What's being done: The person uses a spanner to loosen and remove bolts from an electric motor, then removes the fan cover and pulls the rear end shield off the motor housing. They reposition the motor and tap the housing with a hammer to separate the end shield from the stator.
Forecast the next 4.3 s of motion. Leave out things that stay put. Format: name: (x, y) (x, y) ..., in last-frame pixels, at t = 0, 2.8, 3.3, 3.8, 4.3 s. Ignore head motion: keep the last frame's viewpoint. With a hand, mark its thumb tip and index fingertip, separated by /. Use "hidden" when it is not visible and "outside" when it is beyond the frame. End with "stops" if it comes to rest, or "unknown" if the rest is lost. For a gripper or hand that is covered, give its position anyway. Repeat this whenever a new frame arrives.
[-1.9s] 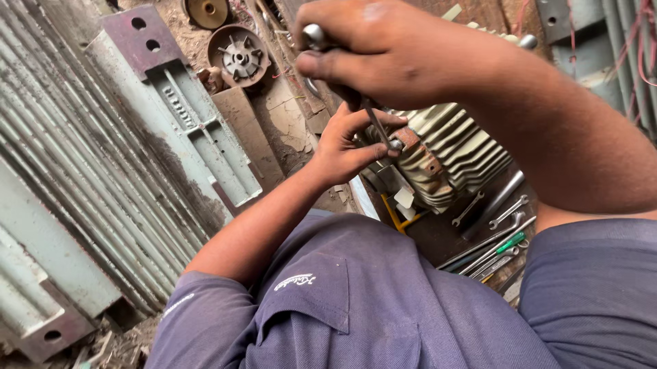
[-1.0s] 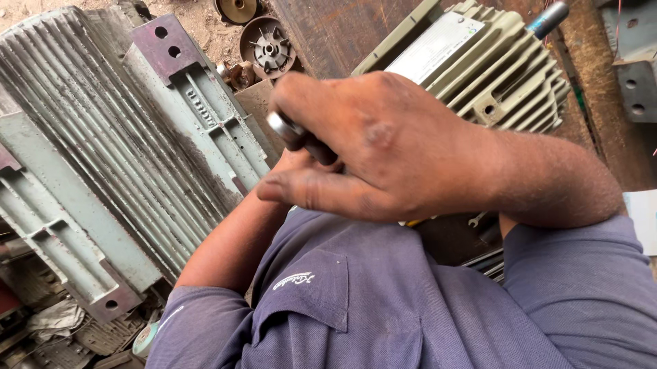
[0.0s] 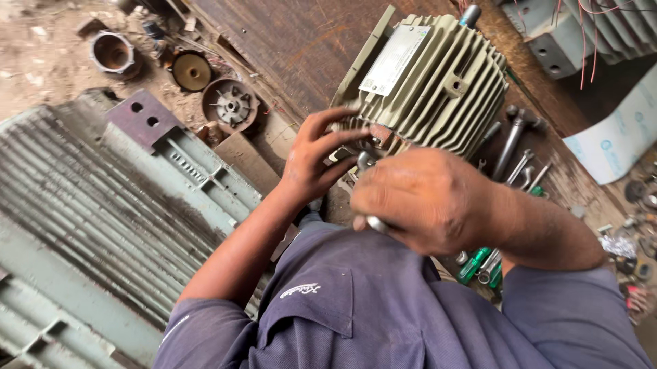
steel ring spanner: (370, 195) (386, 268) (409, 284) (388, 246) (390, 221)
right hand: (359, 220)/(359, 206) (398, 282)/(397, 277) (420, 302)/(423, 294) (394, 261)/(402, 253) (388, 236)/(394, 229)

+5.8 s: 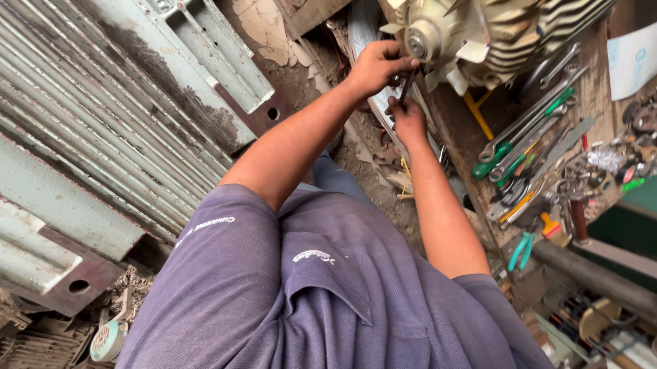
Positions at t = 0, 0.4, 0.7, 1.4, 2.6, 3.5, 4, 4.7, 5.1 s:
steel ring spanner: (404, 92) (393, 81) (374, 83) hidden (345, 94) (425, 98) (425, 108) (423, 99) (422, 87)
left hand: (424, 57)/(417, 63) (403, 67)/(398, 73) (383, 72)/(386, 72) (369, 82)/(366, 65) (347, 81)/(350, 75) (441, 39)/(443, 40) (435, 45)/(438, 46) (446, 35)/(441, 46) (437, 39)/(438, 56)
right hand: (383, 90)/(385, 100) (378, 61)/(370, 77) (379, 59)/(376, 50) (342, 44)/(341, 39) (331, 91)/(335, 85) (414, 106)/(424, 108) (421, 116)/(432, 116) (419, 91)/(423, 91) (413, 78)/(410, 95)

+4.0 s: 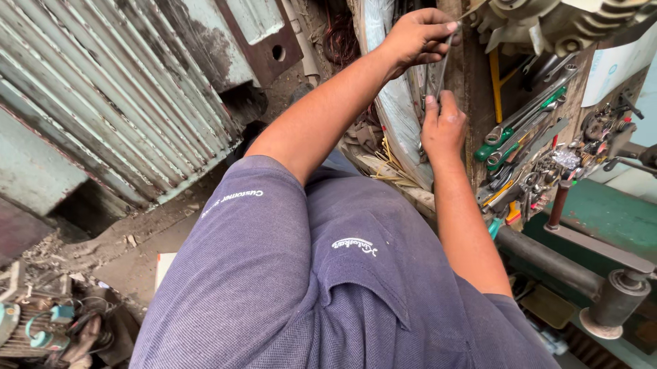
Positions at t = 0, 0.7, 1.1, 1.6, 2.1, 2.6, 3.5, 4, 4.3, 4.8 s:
steel ring spanner: (437, 84) (439, 74) (439, 61) (413, 59) (409, 64) (400, 65) (396, 61) hidden hidden hidden
left hand: (470, 15)/(468, 18) (485, 6)/(472, 18) (468, 11)/(461, 31) (442, 28)/(437, 36) (448, 31)/(432, 34) (427, 36)/(422, 37) (422, 32)/(428, 34) (416, 42)/(424, 42) (409, 54)/(420, 60) (408, 57)/(416, 66)
right hand: (429, 93)/(437, 95) (437, 64)/(436, 67) (433, 49)/(422, 69) (416, 32)/(400, 39) (429, 42)/(411, 42) (420, 26)/(403, 26) (387, 44)/(389, 30) (387, 7)/(378, 21) (396, 19)/(383, 32) (409, 39)/(405, 60)

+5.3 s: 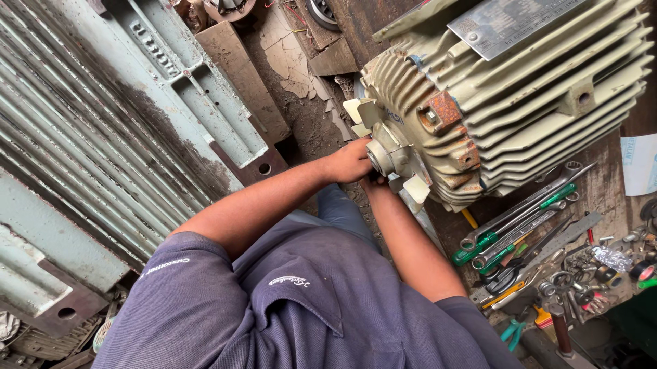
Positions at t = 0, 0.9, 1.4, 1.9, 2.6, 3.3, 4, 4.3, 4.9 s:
steel ring spanner: hidden (386, 165) (382, 185) (322, 13) (351, 16) outside (365, 16) (339, 34) (374, 20)
left hand: (384, 162)/(398, 160) (405, 147)/(406, 150) (336, 143)/(352, 136) (364, 72)/(370, 60) (405, 63)/(416, 47) (398, 79)/(401, 60) (398, 77)/(402, 62) (386, 90)/(387, 67) (411, 76)/(412, 64)
right hand: (374, 152)/(381, 156) (346, 123)/(349, 113) (409, 216)/(420, 200) outside (284, 5)/outside outside outside outside outside

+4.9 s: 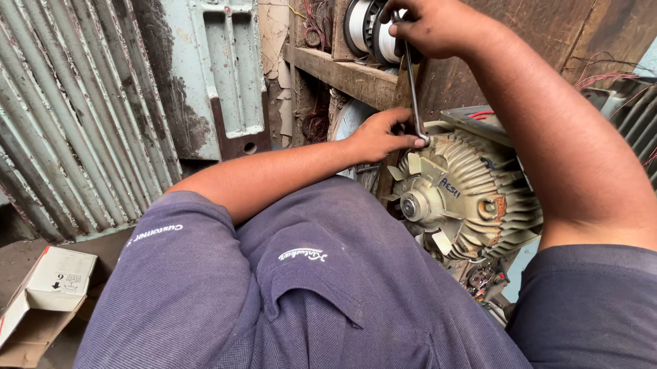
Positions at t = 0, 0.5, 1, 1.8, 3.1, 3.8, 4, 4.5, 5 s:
steel ring spanner: (413, 87) (411, 88) (419, 77) (457, 93) (417, 73) (427, 73) (425, 77) (430, 73) (440, 56)
left hand: (421, 145)/(420, 133) (420, 147)/(429, 133) (415, 143)/(422, 128) (413, 134)/(422, 124) (412, 137)/(416, 127) (411, 142)/(414, 130) (409, 140)/(409, 133) (406, 137)/(409, 128) (393, 132)/(407, 120)
right hand: (393, 30)/(386, 21) (391, 33)/(387, 27) (402, 16)/(400, 19) (490, 60)/(484, 41) (408, 21)/(402, 9) (424, 24)/(424, 9) (420, 16)/(418, 17) (430, 1)/(426, 25) (446, 21)/(446, 19)

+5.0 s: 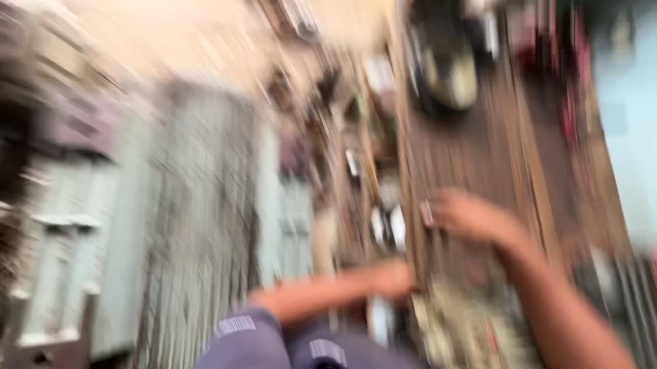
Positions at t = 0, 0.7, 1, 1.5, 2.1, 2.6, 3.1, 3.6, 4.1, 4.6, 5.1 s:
steel ring spanner: (427, 241) (420, 247) (430, 266) (438, 275) (442, 258) (458, 279) (462, 284) (469, 297) (477, 312) (479, 316) (476, 323)
left hand: (415, 304)/(426, 293) (411, 305)/(425, 295) (414, 303)/(431, 293) (417, 307)/(426, 297) (418, 310)/(424, 304) (413, 310)/(417, 303) (415, 308)/(424, 303) (407, 309)/(413, 304) (407, 309)/(417, 302) (409, 306)/(415, 302) (401, 307)/(413, 299)
right hand: (422, 221)/(425, 221) (412, 210)/(416, 209) (424, 228)/(421, 224) (436, 243)/(430, 235) (428, 255)/(437, 247) (451, 282)/(452, 273) (458, 296)/(453, 266) (466, 293)/(463, 288) (469, 321)/(468, 303) (477, 367)/(468, 303) (491, 368)/(470, 343)

